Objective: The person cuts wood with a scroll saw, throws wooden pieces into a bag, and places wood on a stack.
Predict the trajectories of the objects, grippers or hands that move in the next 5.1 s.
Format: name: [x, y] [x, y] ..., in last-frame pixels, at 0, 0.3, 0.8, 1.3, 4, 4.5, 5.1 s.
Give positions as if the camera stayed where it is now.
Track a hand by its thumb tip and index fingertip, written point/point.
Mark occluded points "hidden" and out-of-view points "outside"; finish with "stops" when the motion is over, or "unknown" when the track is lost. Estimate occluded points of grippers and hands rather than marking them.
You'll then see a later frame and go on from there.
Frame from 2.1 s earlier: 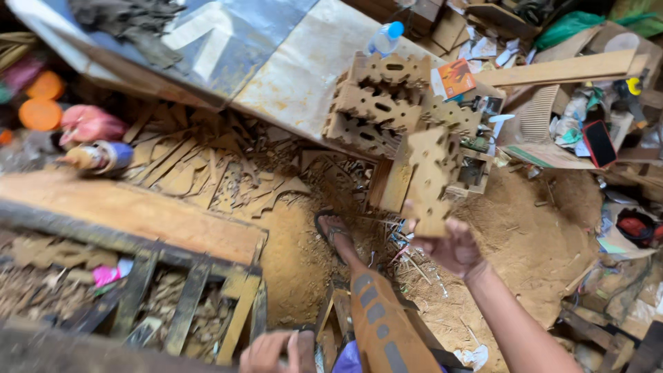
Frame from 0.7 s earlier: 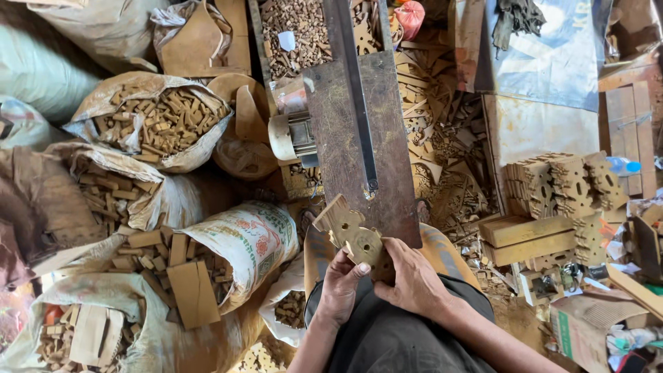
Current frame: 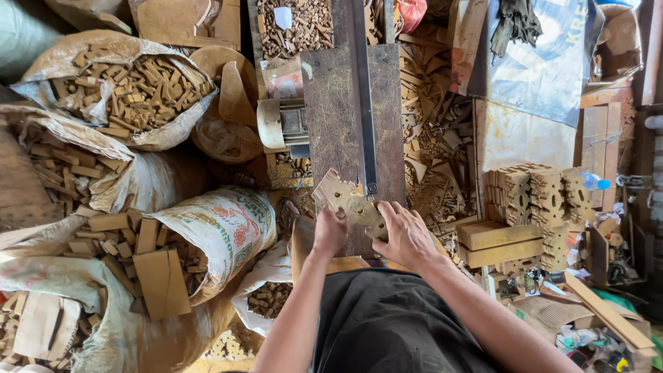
notched wooden cutout with three holes: [357, 210] [363, 205] [359, 199] hidden hidden [420, 177] [371, 189]
left hand: [347, 216]/[345, 225] [349, 210]/[356, 220] [357, 214]/[339, 198] [373, 141]/[374, 130] unknown
right hand: [374, 243]/[378, 208] [376, 237]/[382, 203] [377, 229]/[380, 195] [364, 211]/[373, 184] [588, 194]/[576, 199] unknown

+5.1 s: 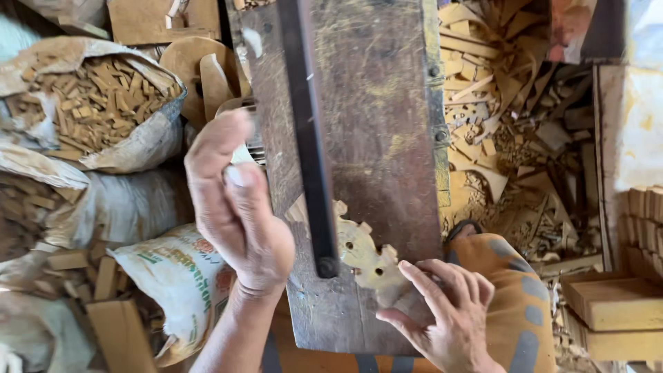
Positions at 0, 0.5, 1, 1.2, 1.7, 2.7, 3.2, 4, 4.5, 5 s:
notched wooden cutout with three holes: [350, 249] [335, 255] [328, 264] [372, 170] [377, 238] [358, 229] [353, 228] [349, 235] stops
left hand: [249, 175]/[253, 140] [313, 330]/[303, 311] outside outside [298, 348]/[295, 340] [320, 260]/[323, 249] [291, 306]/[274, 291] [345, 309]/[333, 279] [347, 304]/[334, 278] [356, 308]/[341, 282]
right hand: [380, 310]/[406, 266] [356, 317]/[374, 289] [382, 296]/[343, 288] [413, 152]/[405, 138] [430, 228]/[415, 220] [334, 225]/[334, 177] [331, 223]/[339, 183] [328, 220]/[338, 189] [330, 216]/[338, 180] [323, 222]/[327, 183]

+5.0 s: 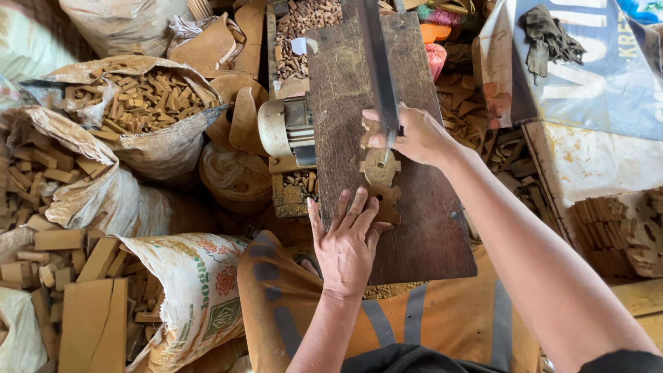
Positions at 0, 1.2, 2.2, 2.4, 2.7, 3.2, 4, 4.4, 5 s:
notched wooden cutout with three holes: [380, 166] [379, 163] [378, 161] [376, 162] [376, 163] [374, 163] [370, 167] [369, 169] [370, 176]
left hand: [392, 224]/[377, 202] [399, 220]/[382, 201] [411, 214]/[389, 196] [409, 212]/[392, 202] [378, 197]/[381, 196] [338, 155]/[350, 138] [312, 181]/[340, 159] [314, 193]/[339, 174] [341, 230]/[341, 200]
right hand: [365, 142]/[366, 120] [364, 139]/[362, 115] [408, 145]/[401, 130] [396, 193]/[395, 185] [380, 211]/[395, 187] [394, 209]/[399, 178] [411, 193]/[400, 166] [415, 185]/[398, 161] [414, 169]/[385, 151]

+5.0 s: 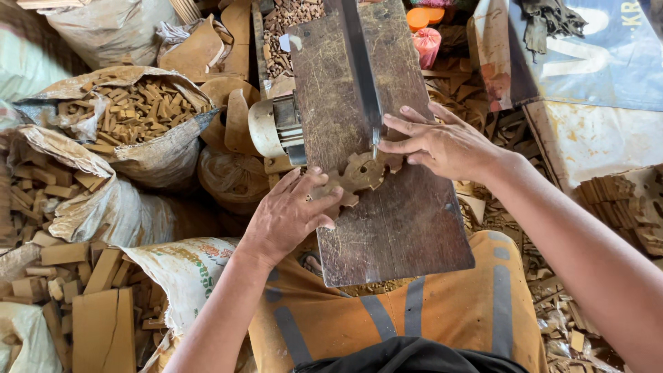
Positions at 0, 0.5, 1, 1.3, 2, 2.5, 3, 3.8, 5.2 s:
notched wooden cutout with three holes: [364, 170] [365, 171] [369, 173] [371, 173] [371, 171] [371, 167] [371, 165] [370, 159] [366, 155]
left hand: [336, 227]/[335, 196] [356, 235]/[353, 204] [386, 238]/[370, 205] [396, 235]/[376, 204] [388, 231]/[381, 205] [373, 224]/[383, 200] [383, 221]/[384, 198] [391, 219]/[384, 195] [401, 208]/[385, 183]
right hand: [406, 160]/[376, 144] [404, 144]/[374, 141] [399, 132]/[361, 141] [403, 130]/[356, 139] [398, 127]/[355, 140] [402, 128]/[353, 137] [405, 125]/[350, 135] [386, 127]/[349, 133] [377, 126]/[369, 119]

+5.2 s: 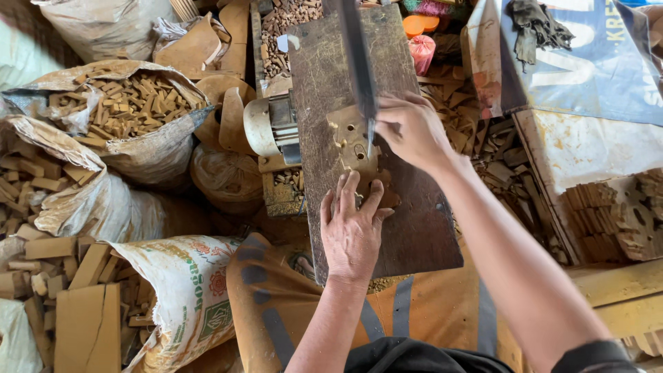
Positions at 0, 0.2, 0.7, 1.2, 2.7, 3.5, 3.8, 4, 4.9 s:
notched wooden cutout with three holes: [359, 156] [359, 156] [358, 155] [358, 156] [355, 170] [359, 174] [362, 173] stops
left hand: [393, 210]/[378, 185] [397, 207]/[380, 184] [358, 196]/[365, 190] [311, 161]/[331, 135] [320, 213]/[326, 183] [347, 232]/[345, 209] [359, 234]/[353, 210] [366, 234]/[358, 210] [379, 228]/[367, 208]
right hand: [371, 128]/[363, 122] [398, 164]/[385, 157] [365, 198]/[385, 176] [371, 203]/[388, 170] [400, 167]/[377, 145] [392, 141]/[368, 139] [385, 136]/[358, 137] [384, 134]/[354, 137] [374, 125]/[342, 135]

